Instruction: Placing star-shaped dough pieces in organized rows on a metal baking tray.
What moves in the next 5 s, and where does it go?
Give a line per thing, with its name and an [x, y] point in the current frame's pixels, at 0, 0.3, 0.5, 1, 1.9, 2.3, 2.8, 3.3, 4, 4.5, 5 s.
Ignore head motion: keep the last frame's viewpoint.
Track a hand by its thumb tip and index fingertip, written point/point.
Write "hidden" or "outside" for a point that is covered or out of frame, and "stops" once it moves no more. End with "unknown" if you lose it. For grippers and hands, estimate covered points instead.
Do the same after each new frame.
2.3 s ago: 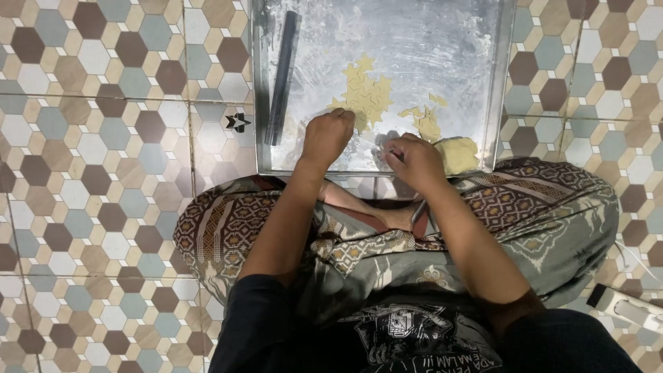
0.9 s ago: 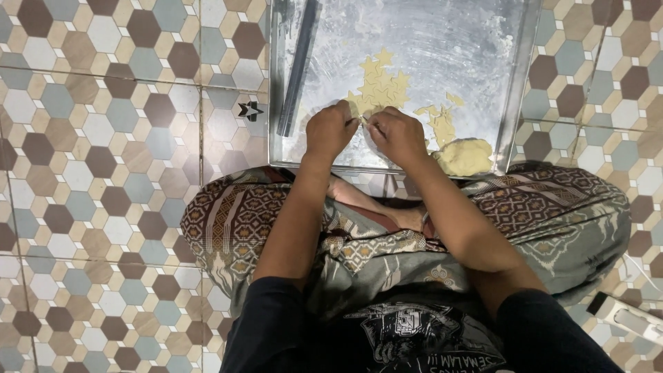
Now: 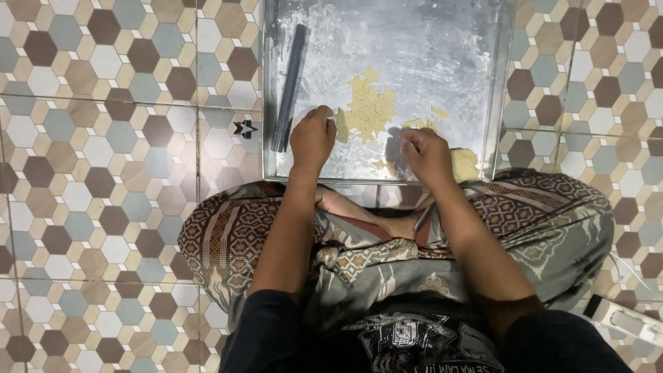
left hand: [329, 124]/[330, 118] [331, 122]/[332, 115] [336, 119]/[338, 113] [330, 108]/[336, 99] [346, 111]/[345, 107] [323, 111]/[319, 104] [316, 108]/[313, 98] [316, 110]/[314, 100] [318, 113]/[317, 101] stops
right hand: [407, 143]/[402, 137] [403, 108]/[402, 102] [396, 101]/[392, 93] [406, 175]/[402, 167] [407, 146]/[405, 140] [413, 106]/[413, 102] [408, 113]/[406, 106] [401, 111]/[399, 106] [434, 105]/[420, 86] [646, 264]/[653, 250] [405, 120]/[404, 108]

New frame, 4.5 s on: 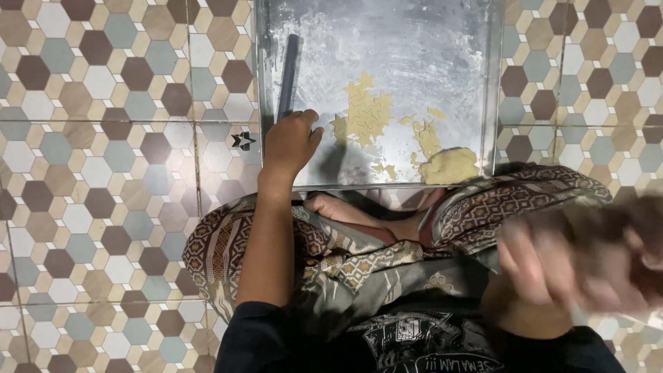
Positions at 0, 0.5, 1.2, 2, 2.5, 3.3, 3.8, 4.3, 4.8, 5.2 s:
right hand: [646, 263]/[651, 251] [398, 130]/[396, 118] [391, 120]/[390, 118] [384, 122]/[388, 120] [386, 120]/[389, 114] [382, 118]/[390, 111] [380, 118]/[386, 113] stops

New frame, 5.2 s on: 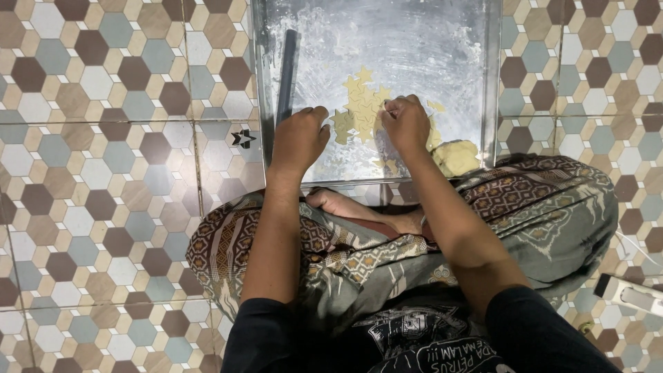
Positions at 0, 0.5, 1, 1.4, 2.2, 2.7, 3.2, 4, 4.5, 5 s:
star-shaped dough piece: [381, 109] [382, 109] [381, 108] [396, 103] outside outside stops
left hand: [323, 127]/[324, 117] [323, 127]/[324, 117] [323, 127]/[324, 116] [324, 127]/[325, 117] [321, 117]/[319, 110] [323, 111]/[325, 105] [328, 109]/[328, 105] stops
right hand: [384, 116]/[387, 112] [382, 119]/[388, 111] [381, 116]/[384, 114] [408, 95]/[404, 100] outside outside outside [303, 9]/outside [298, 5]/outside [298, 8]/outside

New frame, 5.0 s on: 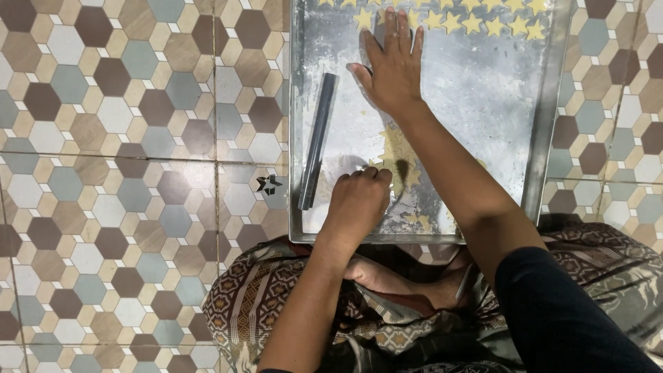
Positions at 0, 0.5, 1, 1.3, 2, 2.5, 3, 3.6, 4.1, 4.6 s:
left hand: [377, 188]/[380, 183] [380, 188]/[379, 186] [383, 189]/[380, 187] [377, 190]/[380, 187] [366, 190]/[365, 179] [367, 197]/[366, 185] [366, 198]/[367, 187] [371, 195]/[370, 187] [400, 194]/[397, 189] [397, 193]/[393, 191]
right hand: [351, 61]/[366, 29] [352, 50]/[375, 11] [347, 48]/[367, 5] [391, 48]/[418, 2] [503, 195]/[508, 196] [445, 180]/[445, 171] [438, 174]/[435, 170] [429, 174]/[430, 174] [436, 189]/[434, 185] [443, 169]/[443, 165]

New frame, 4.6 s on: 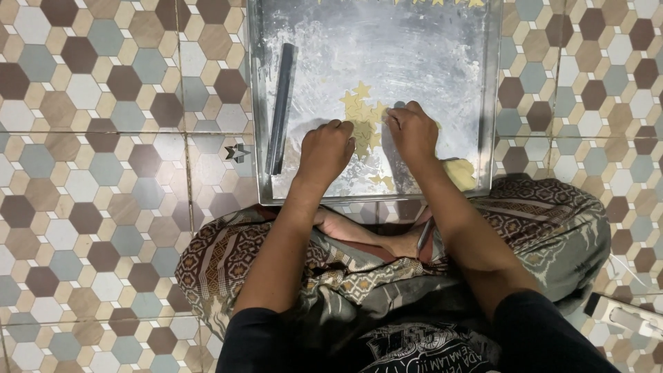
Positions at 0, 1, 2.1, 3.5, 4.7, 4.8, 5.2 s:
star-shaped dough piece: [379, 111] [380, 110] [382, 113] [319, 102] outside outside outside
left hand: [350, 141]/[347, 140] [348, 142]/[348, 138] [346, 140]/[344, 138] [328, 104]/[320, 106] [291, 14]/[284, 8] [292, 13]/[286, 7] [285, 4]/[283, 3]
right hand: [392, 119]/[391, 115] [382, 113]/[388, 108] [382, 110]/[390, 101] [477, 90]/[478, 77] [520, 80]/[526, 84] stops

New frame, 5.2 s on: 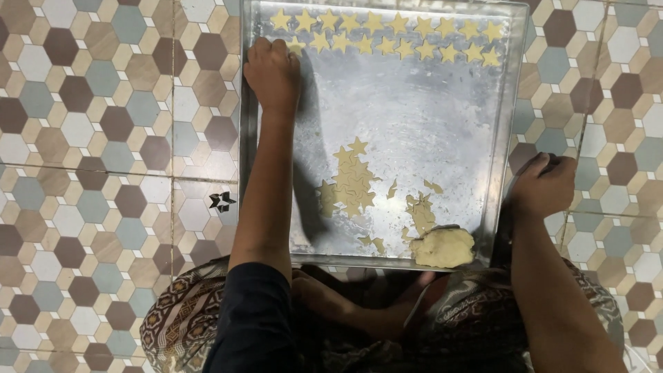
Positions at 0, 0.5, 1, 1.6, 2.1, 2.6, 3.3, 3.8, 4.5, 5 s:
dark gray rolling pin: hidden hidden hidden hidden hidden hidden hidden [284, 161] [262, 190] [275, 196]
star-shaped dough piece: [295, 47] [298, 41] [300, 42] [299, 38] [297, 42] [297, 42] [299, 39] [313, 37] stops
left hand: [286, 55]/[283, 54] [288, 52]/[286, 51] [296, 54]/[293, 48] [307, 54]/[306, 50] [294, 57]/[278, 47] [292, 57]/[290, 52] [295, 61]/[290, 61] [276, 163]/[261, 161] [258, 202]/[259, 197] [278, 222]/[267, 221]
right hand: [545, 157]/[550, 163] [542, 159]/[547, 164] [541, 158]/[547, 164] [540, 158]/[548, 162] [543, 158]/[549, 162] [541, 158]/[548, 162] [545, 156]/[554, 159] [572, 163]/[585, 171] [524, 260]/[539, 260] [391, 316]/[396, 307]

